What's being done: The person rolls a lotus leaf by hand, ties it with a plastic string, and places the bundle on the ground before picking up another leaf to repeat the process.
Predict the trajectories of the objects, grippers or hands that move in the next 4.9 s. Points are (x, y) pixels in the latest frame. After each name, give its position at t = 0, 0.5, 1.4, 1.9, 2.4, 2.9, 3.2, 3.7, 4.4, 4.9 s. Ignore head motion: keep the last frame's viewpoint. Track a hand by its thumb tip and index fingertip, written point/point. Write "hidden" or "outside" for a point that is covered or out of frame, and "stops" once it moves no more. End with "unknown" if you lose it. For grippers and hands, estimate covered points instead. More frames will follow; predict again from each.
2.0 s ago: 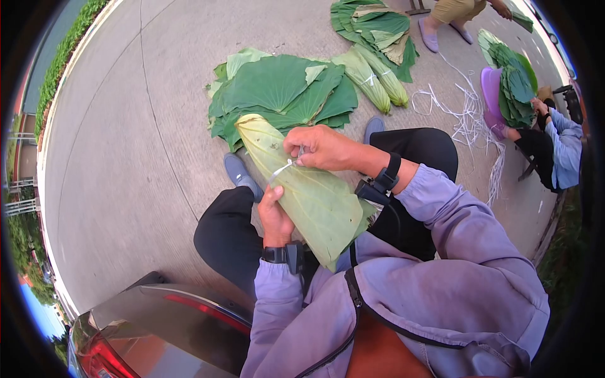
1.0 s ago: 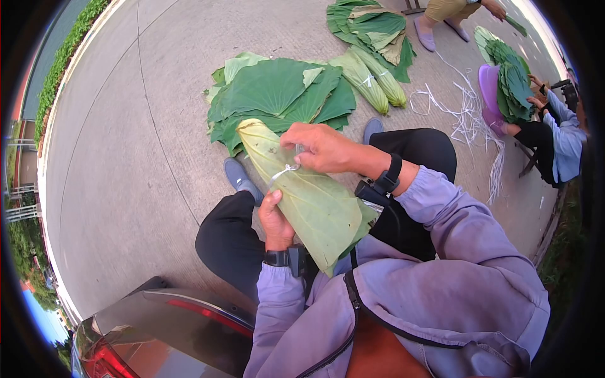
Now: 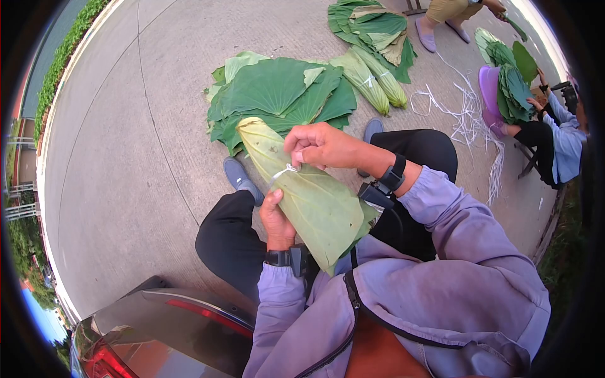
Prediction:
rolled lotus leaf bundle tied with string: (299, 188) (292, 178) (312, 186) (322, 195) (324, 196) (332, 200) (328, 198) (321, 169) (311, 156) (293, 166)
left hand: (277, 192)/(291, 174) (281, 191)/(277, 166) (306, 205)/(298, 176) (312, 212)/(312, 183) (310, 212)/(310, 183) (311, 213)/(312, 187) (311, 213)/(312, 186) (272, 197)/(264, 186) (285, 198)/(266, 173) (297, 198)/(262, 161)
right hand: (298, 158)/(290, 154) (300, 147)/(297, 142) (309, 170)/(281, 121) (316, 175)/(296, 135) (314, 183)/(287, 138) (315, 189)/(289, 153) (316, 193)/(288, 153) (312, 150)/(307, 115) (306, 132)/(311, 100) (302, 143)/(293, 115)

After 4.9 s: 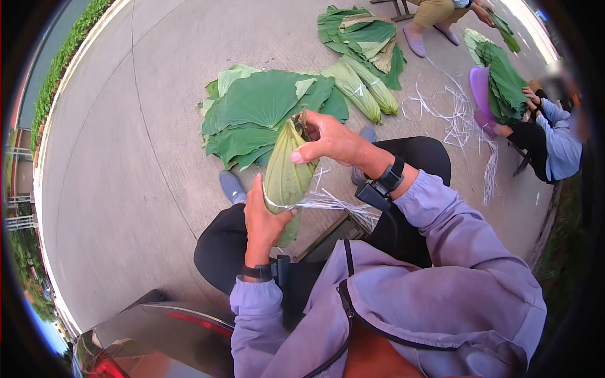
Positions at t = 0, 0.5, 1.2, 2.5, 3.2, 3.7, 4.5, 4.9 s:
rolled lotus leaf bundle tied with string: (286, 180) (285, 181) (294, 194) (309, 167) (296, 172) (297, 173) (312, 142) (407, 78)
left hand: (292, 210)/(256, 175) (287, 208)/(266, 177) (283, 212)/(272, 186) (214, 234)/(212, 214) unknown
right hand: (294, 157)/(284, 130) (298, 169)/(289, 138) (332, 196)/(316, 161) (333, 166)/(333, 145) (323, 169)/(322, 149) (322, 171)/(317, 150) (354, 150)/(350, 118) (440, 101)/(442, 88)

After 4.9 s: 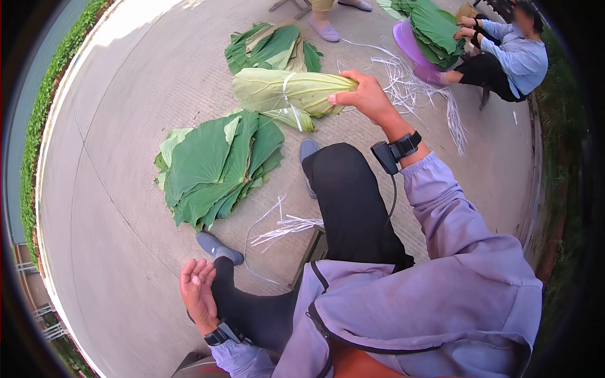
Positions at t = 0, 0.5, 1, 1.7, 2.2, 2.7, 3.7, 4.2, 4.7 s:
rolled lotus leaf bundle tied with string: (291, 93) (406, 73) (403, 84) (385, 61) (366, 93) (393, 85) (396, 146) (362, 88) (373, 153)
tangle of white plastic strings: (402, 85) (402, 85) (385, 81) (373, 76) (373, 76) (373, 76) (382, 155) (377, 169) (383, 180)
left hand: (195, 276)/(193, 261) (207, 241)/(205, 232) (215, 224)/(215, 220) (217, 225)/(217, 220) (217, 229)/(217, 224) (217, 235)/(217, 229) (216, 237)/(214, 230) (212, 249)/(210, 239) (213, 252)/(210, 241)
right hand: (333, 97)/(337, 79) (417, 84)/(424, 87) (414, 94)/(422, 93) (403, 68)/(412, 66) (384, 106)/(388, 96) (414, 93)/(422, 89) (423, 149)/(426, 141) (379, 99)/(388, 94) (397, 161)/(399, 148)

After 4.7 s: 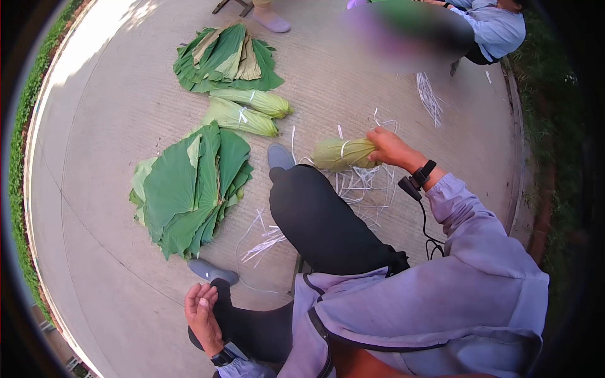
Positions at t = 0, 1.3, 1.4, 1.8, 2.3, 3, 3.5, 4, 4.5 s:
rolled lotus leaf bundle tied with string: (344, 153) (364, 195) (368, 204) (379, 196) (350, 205) (311, 216) (378, 164) (362, 122) (328, 82)
tangle of white plastic strings: (360, 180) hidden hidden (277, 251) (270, 265) (258, 258) (273, 242) stops
left hand: (203, 298)/(197, 285) (207, 318)/(200, 303) (207, 318)/(200, 303) (206, 318)/(200, 304) (206, 320)/(200, 305) (204, 328)/(198, 313) (207, 324)/(199, 310) (208, 317)/(200, 304) (207, 314)/(201, 302)
right hand: (372, 157)/(373, 142) (377, 221)/(381, 203) (375, 226)/(377, 209) (374, 222)/(373, 205) (368, 183)/(374, 171) (350, 230)/(342, 216) (372, 192)/(369, 178) (402, 122)/(405, 124) (357, 80)/(358, 82)

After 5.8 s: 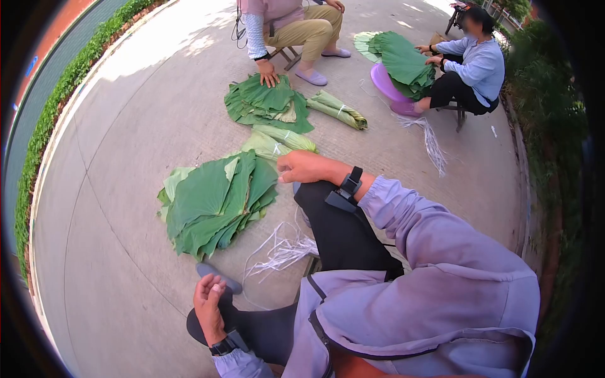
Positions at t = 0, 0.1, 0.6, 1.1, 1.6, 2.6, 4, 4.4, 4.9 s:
bunch of flat green lotus leaves: (202, 192) (202, 192) (202, 192) (202, 192) (202, 192) (202, 192) (197, 193) (197, 192) (184, 186)
left hand: (217, 285)/(212, 276) (216, 286)/(211, 277) (206, 294)/(204, 282) (178, 299)/(173, 282) (118, 284)/(118, 271) (258, 257)/(255, 250) (248, 257)/(246, 246) stops
right hand: (282, 183)/(286, 174) (283, 183)/(287, 174) (289, 179)/(291, 170) (347, 217)/(342, 205) (381, 259)/(375, 252) (219, 208)/(222, 205) (215, 194)/(220, 195) (213, 194)/(214, 194) (193, 170)/(194, 169)

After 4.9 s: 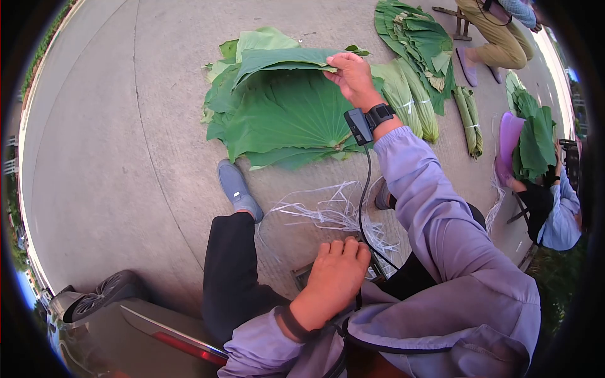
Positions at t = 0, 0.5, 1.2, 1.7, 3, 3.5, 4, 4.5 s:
bunch of flat green lotus leaves: (288, 62) (295, 100) stops
left hand: (356, 265)/(361, 247) (358, 262)/(362, 246) (360, 263)/(363, 246) (361, 261)/(363, 245) (358, 261)/(363, 244) (360, 261)/(365, 244) (360, 260)/(363, 244) (366, 247)/(359, 216)
right hand: (331, 57)/(332, 57) (341, 125)/(344, 122) (346, 127)/(350, 131) (340, 124)/(342, 127) (343, 133)/(348, 139) (346, 128)/(351, 132) (344, 117)/(344, 118) (355, 85)/(357, 81)

